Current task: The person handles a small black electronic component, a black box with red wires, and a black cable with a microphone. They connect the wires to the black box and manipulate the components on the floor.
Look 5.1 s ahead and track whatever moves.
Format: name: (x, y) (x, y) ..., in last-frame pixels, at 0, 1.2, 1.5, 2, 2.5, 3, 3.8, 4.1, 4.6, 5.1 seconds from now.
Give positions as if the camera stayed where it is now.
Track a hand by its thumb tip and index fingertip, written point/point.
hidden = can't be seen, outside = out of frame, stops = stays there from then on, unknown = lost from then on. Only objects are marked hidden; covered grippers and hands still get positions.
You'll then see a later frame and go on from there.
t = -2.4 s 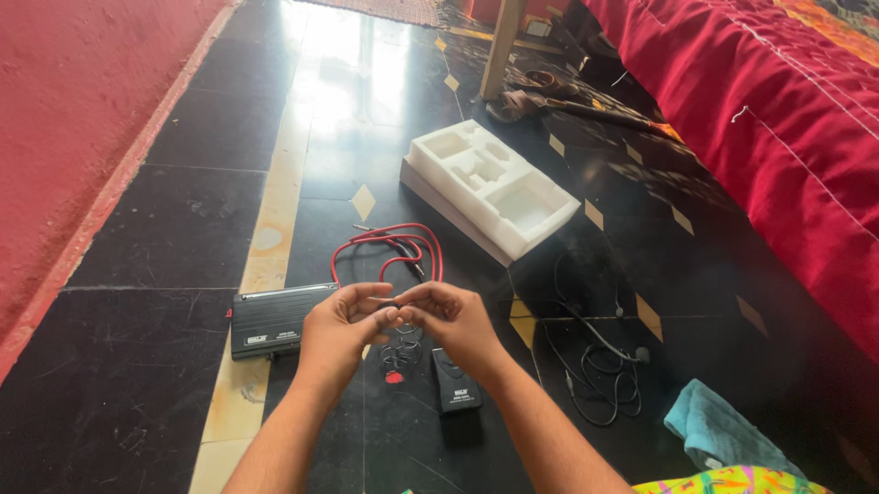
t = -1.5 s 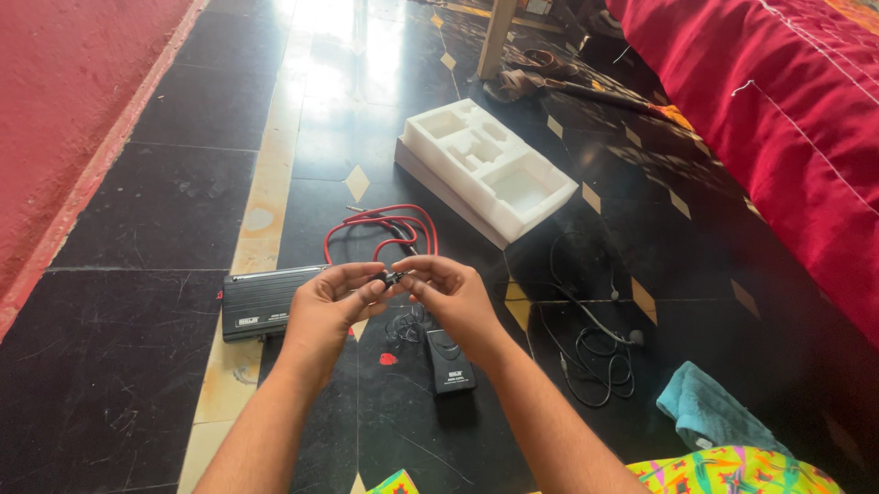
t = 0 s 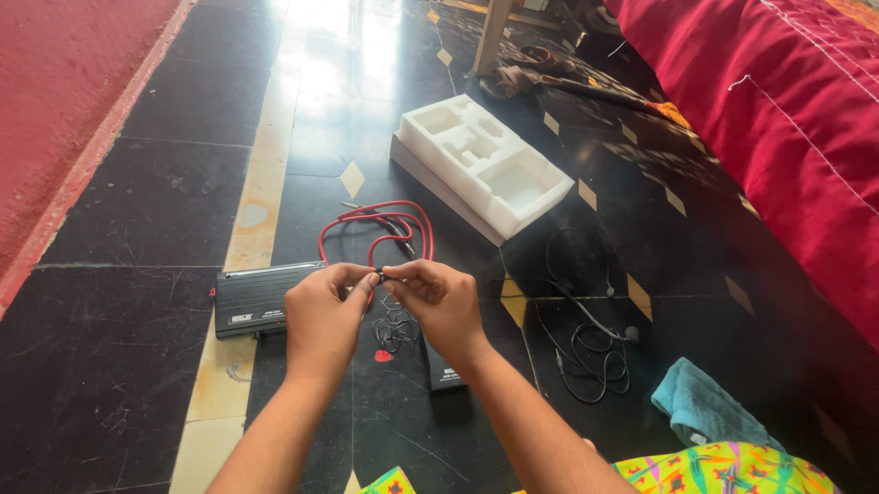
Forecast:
left hand: (374, 279)/(372, 276) (377, 269)/(379, 264) (378, 278)/(379, 274) (368, 272)/(379, 266) (373, 270)/(387, 271) (373, 268)/(397, 272) (376, 271)/(367, 267) (373, 277)/(365, 277) (374, 273)/(359, 259) (375, 275)/(380, 271)

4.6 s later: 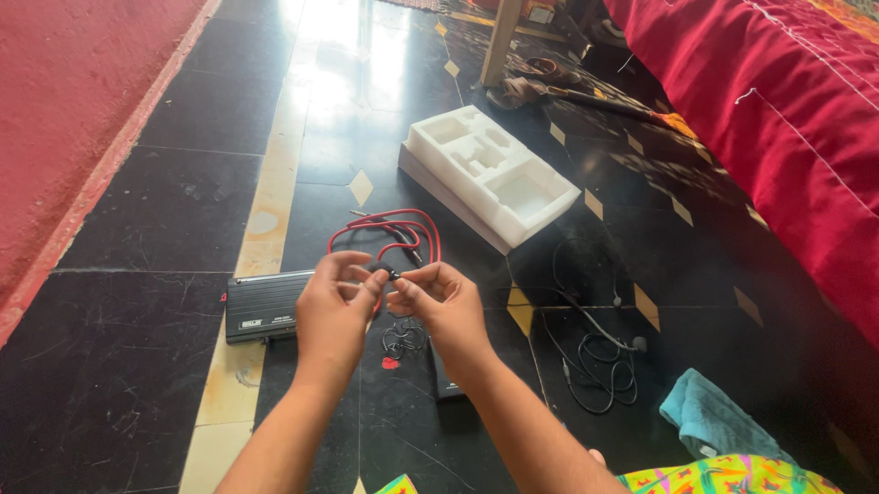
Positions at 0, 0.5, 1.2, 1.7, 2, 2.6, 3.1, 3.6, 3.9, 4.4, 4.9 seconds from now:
black lapel microphone with thin cable: (385, 272) (384, 271) (384, 262) (379, 271) (379, 278) (377, 287) (380, 272) (435, 292) (390, 304) (404, 289) (429, 281)
left hand: (382, 278)/(367, 264) (383, 280)/(388, 276) (373, 269)/(365, 249) (376, 278)/(366, 276) (372, 278)/(361, 278) (373, 297)/(383, 256) (272, 244)/(266, 248) (272, 251)/(256, 232) (391, 318)/(387, 309) (355, 274)/(345, 279) (235, 244)/(233, 221)
right hand: (401, 281)/(402, 279) (394, 290)/(391, 290) (398, 279)/(395, 285) (385, 288)/(383, 290) (384, 290)/(387, 289) (386, 294)/(390, 287) (410, 282)/(413, 284) (437, 278)/(441, 273) (397, 300)/(399, 296) (413, 292)/(409, 287) (433, 282)/(437, 279)

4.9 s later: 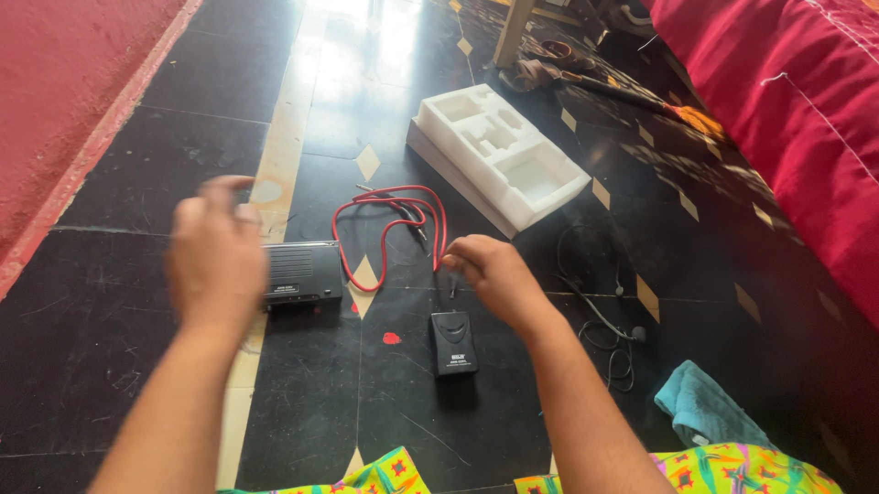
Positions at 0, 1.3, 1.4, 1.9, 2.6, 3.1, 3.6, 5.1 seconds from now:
black lapel microphone with thin cable: (441, 262) (432, 282) (428, 298) (404, 289) (399, 251) (420, 267) (401, 263) (405, 283)
left hand: (249, 215)/(246, 190) (267, 207)/(251, 179) (333, 236)/(324, 201) (407, 292)/(399, 282) (285, 222)/(290, 237) (307, 226)/(277, 189) (350, 237)/(347, 248) (345, 296)/(318, 261)
right hand: (446, 264)/(449, 261) (433, 265)/(443, 266) (419, 270)/(430, 270) (406, 288)/(408, 279) (424, 266)/(438, 266) (429, 264)/(431, 260) (416, 270)/(419, 266) (461, 305)/(479, 278)

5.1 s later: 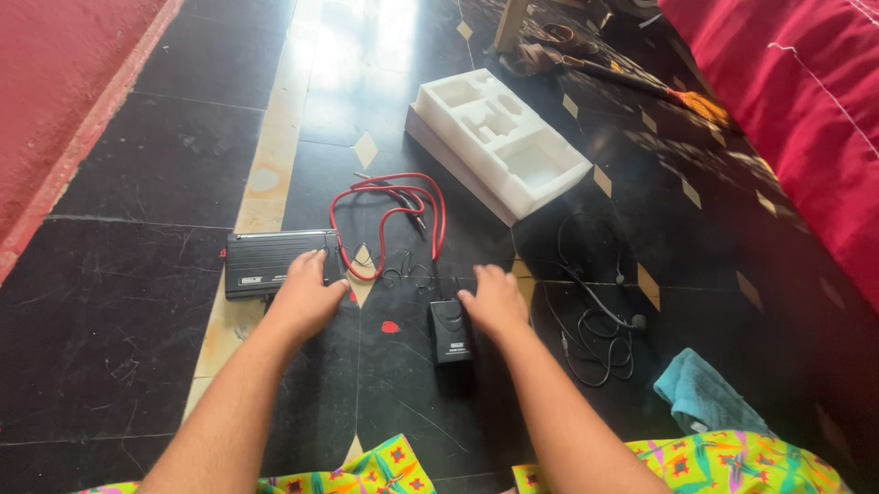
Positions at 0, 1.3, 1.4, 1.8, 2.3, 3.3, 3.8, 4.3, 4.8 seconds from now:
black lapel microphone with thin cable: (405, 272) (436, 228) (437, 226) (418, 237) (420, 224) (402, 257) (416, 270) (393, 278) (390, 281)
black bodypack transmitter: (450, 331) (375, 246) (369, 242) (366, 252) (372, 265) (361, 266) (355, 249) (357, 238) (352, 237)
left hand: (344, 284)/(318, 249) (395, 271)/(386, 237) (385, 272)/(377, 237) (395, 272)/(375, 243) (395, 272)/(397, 249) (383, 264)/(382, 246) (381, 265)/(368, 237) (377, 253)/(365, 211) (372, 250)/(358, 208)
right hand: (462, 294)/(479, 267) (454, 233)/(457, 205) (455, 234)/(462, 201) (427, 235)/(432, 218) (423, 234)/(435, 228) (407, 260)/(393, 239) (450, 234)/(455, 227) (402, 236)/(391, 215) (390, 250)/(383, 227)

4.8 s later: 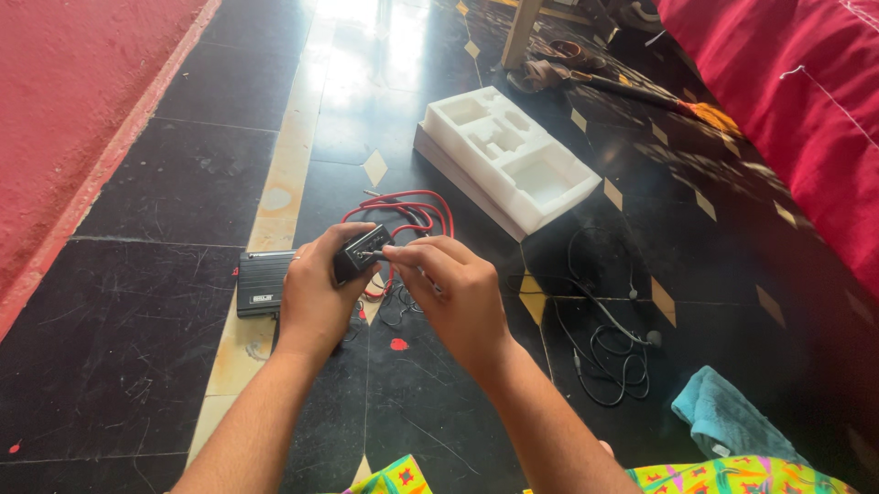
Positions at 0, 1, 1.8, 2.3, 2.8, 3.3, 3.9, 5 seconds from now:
black lapel microphone with thin cable: (397, 298) (396, 298) (393, 312) (392, 318) (390, 318) (434, 275) (330, 322) (339, 326)
black bodypack transmitter: (358, 255) (359, 259) (355, 270) (354, 277) (354, 279) (404, 295) (104, 197) (128, 214)
left hand: (380, 267)/(366, 226) (379, 271)/(368, 231) (349, 280)/(362, 247) (342, 277)/(360, 251) (344, 285)/(358, 259) (423, 292)/(388, 269) (59, 178)/(128, 174) (43, 216)/(120, 189)
right hand: (396, 267)/(389, 245) (396, 261)/(392, 247) (387, 278)/(389, 268) (385, 285)/(389, 282) (384, 288)/(386, 281) (439, 241)/(437, 224) (457, 239)/(467, 251) (442, 333)/(444, 322)

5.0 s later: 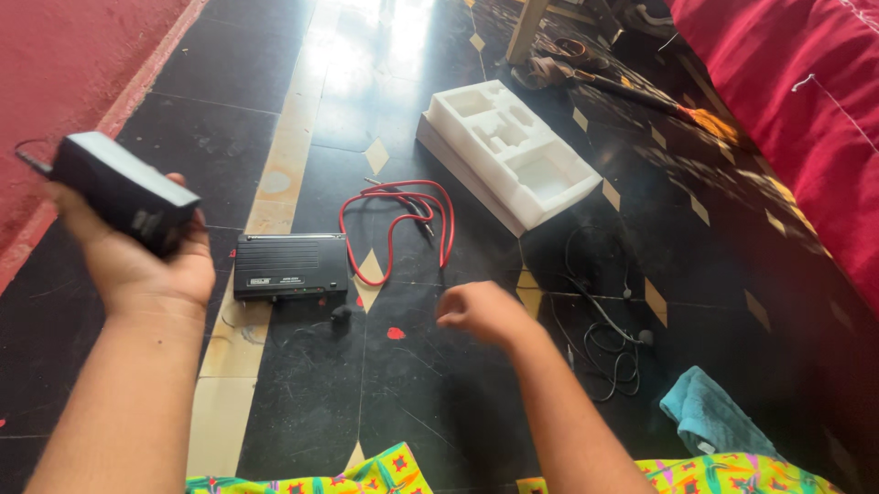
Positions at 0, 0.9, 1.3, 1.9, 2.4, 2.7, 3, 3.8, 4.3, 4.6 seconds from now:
black lapel microphone with thin cable: (339, 316) (341, 319) (339, 324) (338, 326) (345, 336) (345, 335) hidden hidden (326, 344) (317, 332)
black bodypack transmitter: (126, 192) (393, 256) (400, 244) (392, 239) (393, 254) (394, 255) (394, 256) (389, 304) (389, 299) (378, 301)
left hand: (38, 190)/(117, 166) (391, 255)/(385, 231) (390, 267)/(385, 232) (384, 265)/(378, 229) (393, 276)/(387, 233) (393, 275)/(390, 232) (392, 277)/(392, 236) (378, 327)/(368, 290) (370, 286)/(302, 223) (332, 285)/(277, 229)
right hand: (442, 326)/(444, 315) (412, 257)/(406, 229) (409, 269)/(409, 224) (408, 250)/(423, 225) (405, 257)/(410, 247) (410, 259)/(413, 242) (409, 261)/(405, 240) (396, 321)/(382, 294) (400, 310)/(394, 284) (395, 317)/(382, 291)

